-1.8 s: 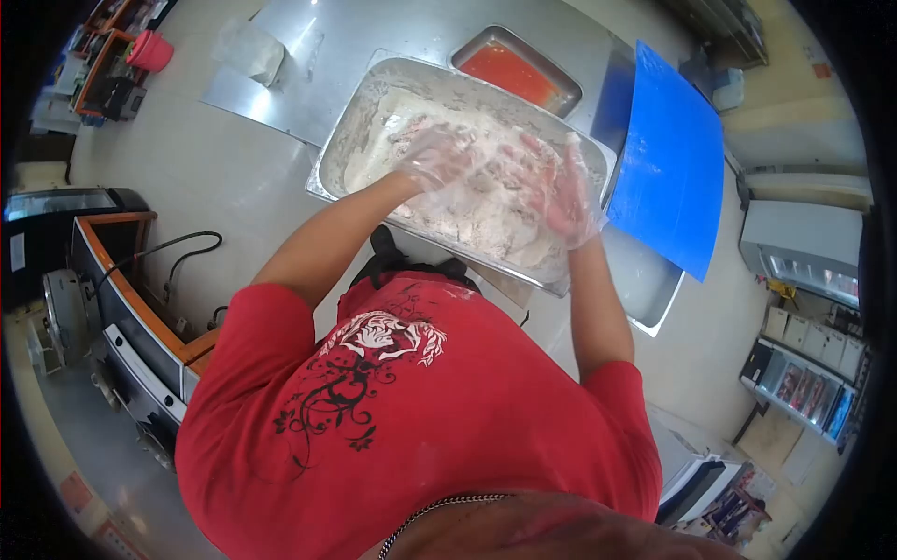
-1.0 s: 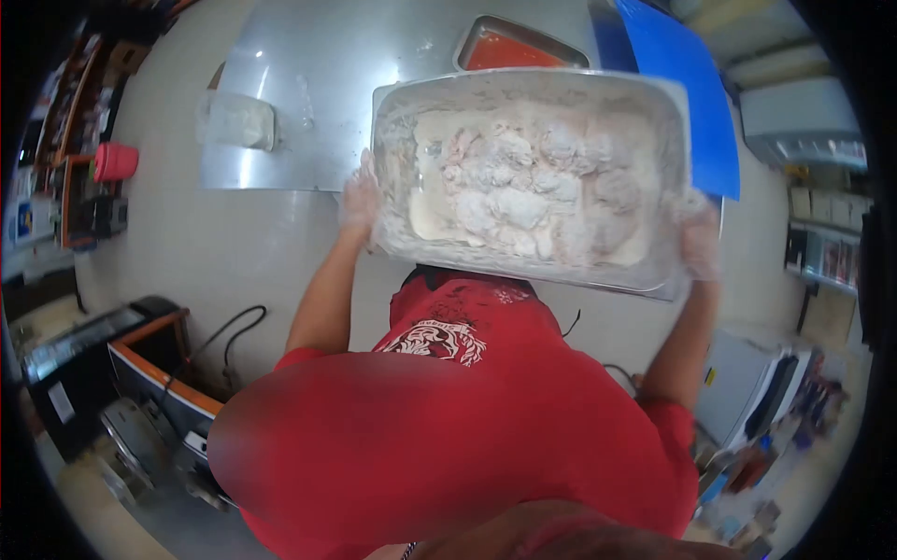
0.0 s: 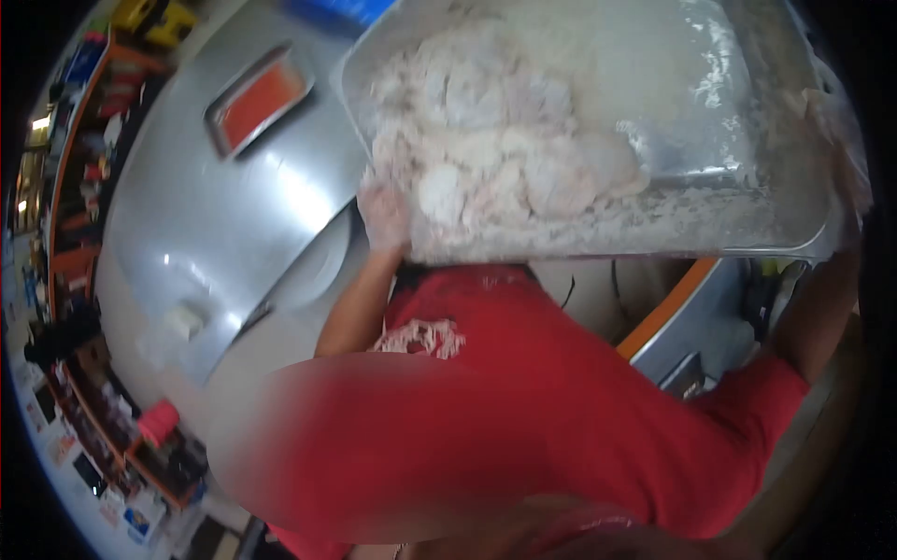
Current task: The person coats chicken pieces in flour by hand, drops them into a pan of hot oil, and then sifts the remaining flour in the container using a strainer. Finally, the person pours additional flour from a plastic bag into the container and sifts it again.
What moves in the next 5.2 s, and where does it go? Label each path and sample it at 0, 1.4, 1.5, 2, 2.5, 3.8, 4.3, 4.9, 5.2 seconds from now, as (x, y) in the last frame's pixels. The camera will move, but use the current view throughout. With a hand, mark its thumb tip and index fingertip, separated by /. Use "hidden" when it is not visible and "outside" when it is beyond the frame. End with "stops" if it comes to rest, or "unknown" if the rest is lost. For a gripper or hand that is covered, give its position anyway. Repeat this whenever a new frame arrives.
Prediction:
large steel flour container: (589, 126) (766, 209) (759, 212) (767, 230) (758, 213) stops
left hand: (409, 189)/(409, 186) (778, 154)/(779, 160) (780, 163)/(781, 170) (792, 215)/(790, 217) (791, 224)/(787, 228) (789, 204)/(786, 209) (784, 219)/(779, 221) stops
right hand: (812, 146)/(818, 122) (769, 259)/(767, 263) (754, 260)/(752, 265) (774, 242)/(766, 246) (750, 178)/(741, 184) (777, 210)/(774, 214) stops

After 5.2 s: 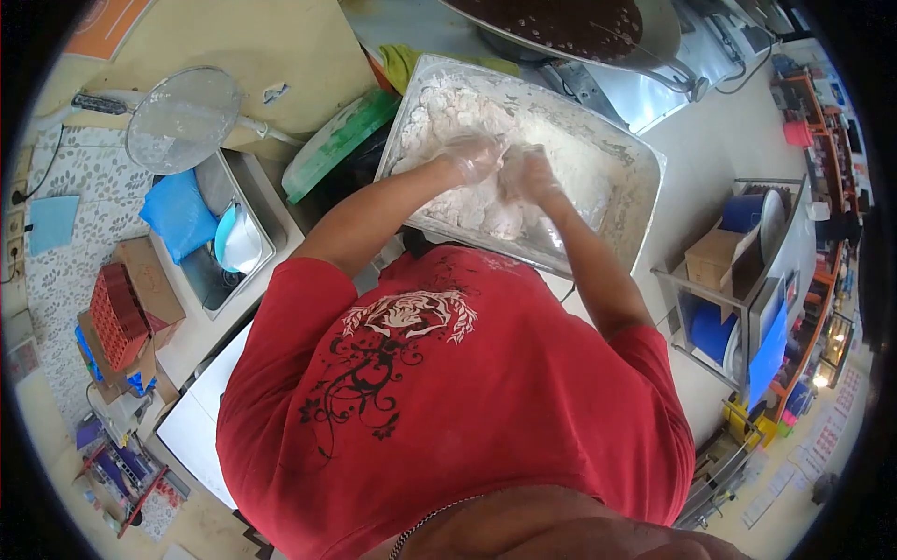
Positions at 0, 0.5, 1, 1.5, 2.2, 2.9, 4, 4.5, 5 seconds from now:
floured chicken piece: (507, 171) (495, 146) (497, 163) (505, 169) (503, 175) (501, 167) outside outside outside
left hand: (485, 160)/(489, 147) (487, 134)/(480, 132) (480, 136)/(472, 119) (487, 124)/(471, 114) (472, 139)/(494, 120) (501, 153)/(503, 132) (318, 205)/(316, 189) (422, 188)/(414, 171) (422, 184)/(413, 182)
right hand: (507, 166)/(510, 162) (490, 162)/(494, 157) (493, 161)/(501, 146) (506, 177)/(510, 163) (510, 186)/(505, 166) (516, 188)/(503, 162) outside outside (496, 130)/(497, 116)

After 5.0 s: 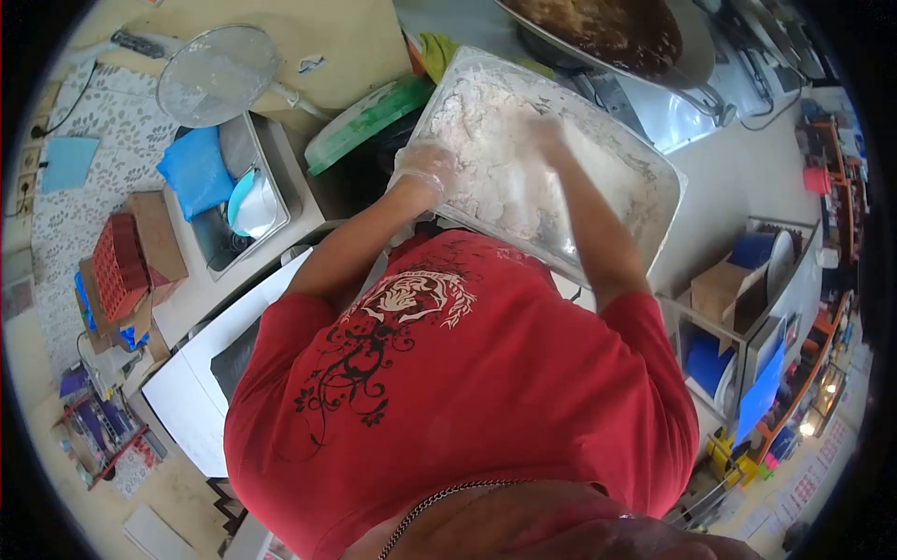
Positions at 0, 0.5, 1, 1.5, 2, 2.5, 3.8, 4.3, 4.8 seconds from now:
floured chicken piece: (521, 129) (542, 141) (536, 153) (515, 147) (513, 148) (514, 141) (554, 143) (641, 24) (604, 24)
left hand: (447, 170)/(438, 168) (467, 174)/(452, 157) (474, 175)/(464, 154) (476, 133)/(472, 119) (457, 140)/(455, 136) (467, 148)/(468, 133) (462, 140)/(463, 119) (435, 158)/(429, 139) (438, 158)/(438, 142)
right hand: (524, 129)/(528, 116) (540, 138)/(552, 132) (538, 147)/(541, 136) (512, 158)/(513, 147) (515, 159)/(511, 151) (499, 147)/(504, 121) (562, 153)/(561, 137) (677, 37)/(667, 16) outside

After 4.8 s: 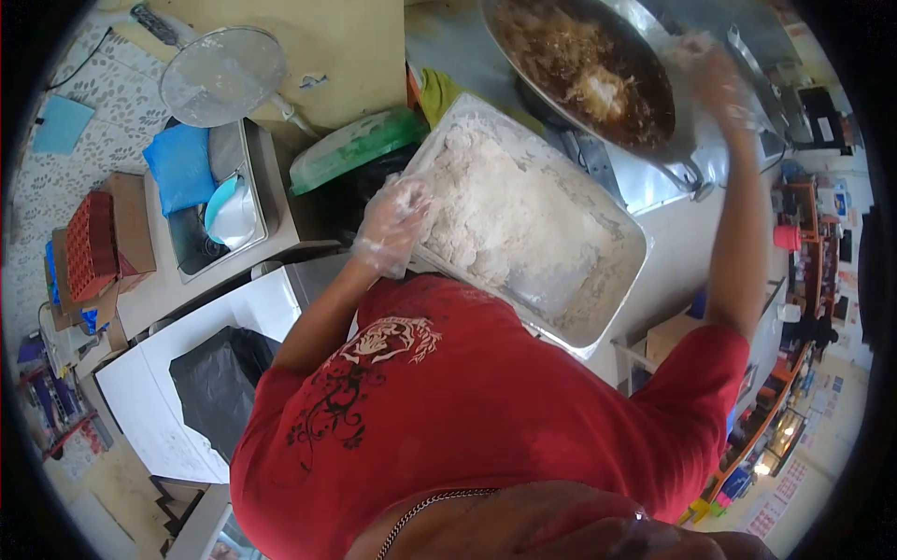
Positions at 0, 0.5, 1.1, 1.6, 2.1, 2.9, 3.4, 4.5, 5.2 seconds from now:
floured chicken piece: hidden hidden (487, 260) (496, 239) (488, 239) (499, 230) (510, 233) (570, 230) (653, 73)
left hand: (424, 205)/(426, 190) (449, 215)/(434, 206) (423, 215)/(420, 209) (415, 217)/(412, 213) (457, 213)/(453, 204) (485, 203)/(487, 192) (491, 204)/(497, 202) (443, 179)/(451, 169) (383, 206)/(388, 187)
right hand: (678, 54)/(680, 49) (532, 243)/(535, 237) (488, 252)/(487, 248) (506, 243)/(501, 235) (491, 246)/(483, 223) (507, 228)/(506, 228) (518, 231)/(516, 222) (587, 237)/(589, 222) (667, 72)/(665, 66)

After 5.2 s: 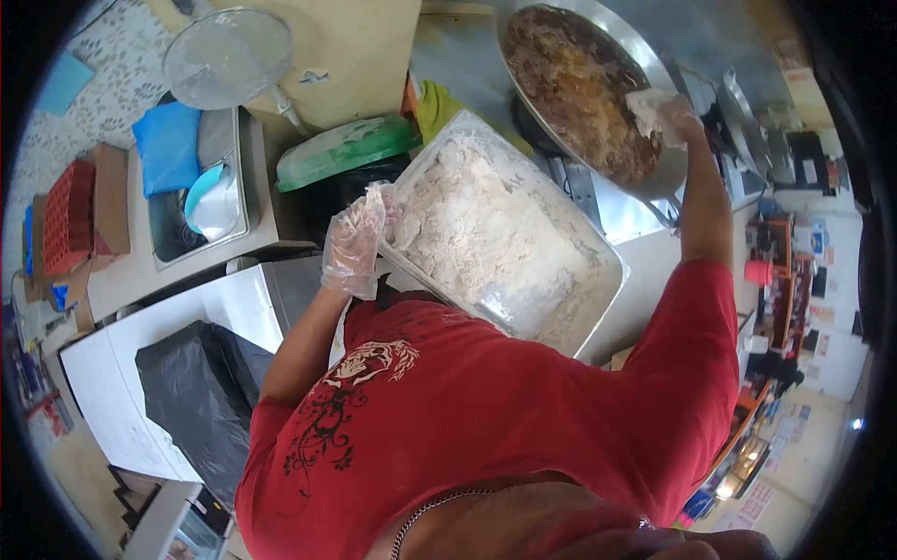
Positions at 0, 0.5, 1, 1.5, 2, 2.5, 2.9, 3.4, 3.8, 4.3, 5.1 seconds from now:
floured chicken piece: hidden hidden (463, 167) (489, 201) (508, 232) (493, 226) (480, 231) (472, 233) (493, 230) (496, 221) (500, 214)
left hand: (376, 216)/(382, 196) (426, 213)/(425, 203) (454, 218)/(437, 207) (457, 202)/(443, 189) (484, 231)/(490, 213) (463, 194)/(461, 190) (453, 186)/(449, 177) (453, 205)/(460, 185) (472, 216)/(463, 203) (504, 223)/(505, 221) (456, 212)/(451, 196)
right hand: (661, 111)/(660, 104) (735, 119)/(732, 107) (465, 174)/(471, 170) (498, 203)/(504, 190) (518, 236)/(517, 231) (495, 229)/(499, 224) (487, 238)/(488, 234) (481, 251)/(483, 253) (502, 242)/(502, 242) (507, 233)/(508, 215) (512, 235)/(515, 239)

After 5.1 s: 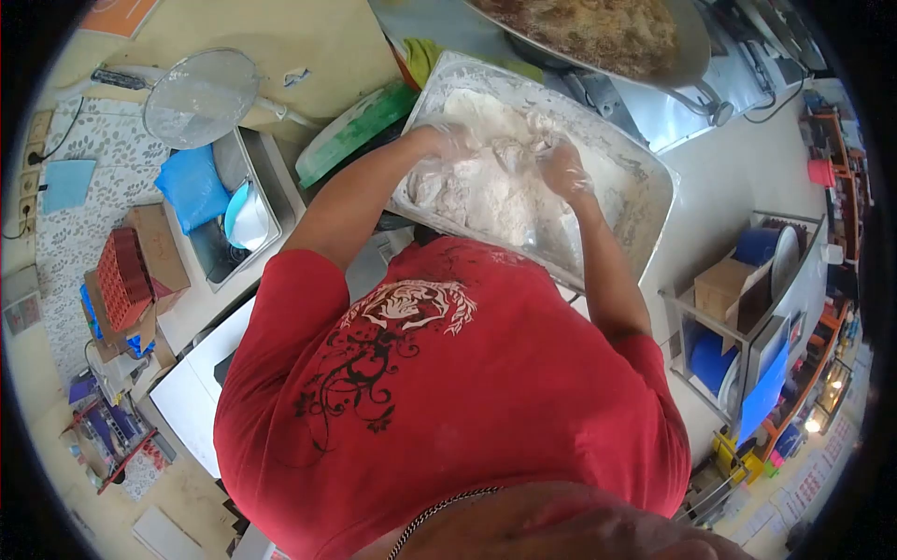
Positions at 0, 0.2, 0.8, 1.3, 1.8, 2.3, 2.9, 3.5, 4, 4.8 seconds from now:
floured chicken piece: (524, 146) (521, 156) (527, 140) (571, 169) outside outside hidden hidden hidden hidden
floured chicken piece: hidden hidden hidden hidden hidden hidden (505, 160) (514, 176) (507, 164) (524, 161)
left hand: (471, 155)/(464, 141) (479, 152)/(475, 140) (513, 141)/(503, 145) (466, 160)/(460, 151) (454, 169)/(451, 161) (449, 173)/(444, 169) (507, 153)/(498, 142) (502, 207)/(486, 201) (517, 164)/(505, 162) (431, 197)/(430, 193)
right hand: (540, 164)/(545, 167) (540, 159)/(540, 156) (516, 154)/(526, 142) (583, 179)/(582, 168) outside outside (550, 144)/(544, 133) (527, 175)/(525, 174) (508, 179)/(514, 182) (533, 164)/(534, 161)

